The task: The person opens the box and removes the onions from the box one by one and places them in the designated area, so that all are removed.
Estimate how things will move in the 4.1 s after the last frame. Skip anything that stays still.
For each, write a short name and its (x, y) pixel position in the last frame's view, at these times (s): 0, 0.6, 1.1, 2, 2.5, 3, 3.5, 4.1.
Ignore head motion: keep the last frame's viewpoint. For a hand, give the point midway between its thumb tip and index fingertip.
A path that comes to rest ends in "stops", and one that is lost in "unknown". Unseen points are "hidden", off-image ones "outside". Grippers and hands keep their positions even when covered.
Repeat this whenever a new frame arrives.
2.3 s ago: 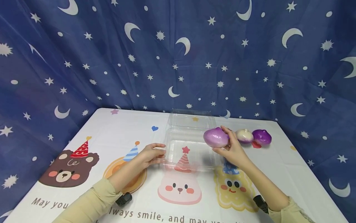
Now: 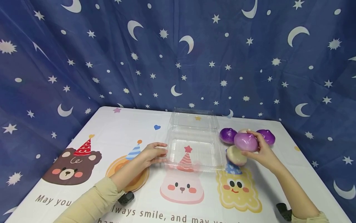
light purple onion: (246, 141) (254, 145) (261, 148) (257, 153) stops
right hand: (244, 142) (253, 144) (259, 147) (256, 153) (254, 154) (253, 153) (254, 153) (254, 150)

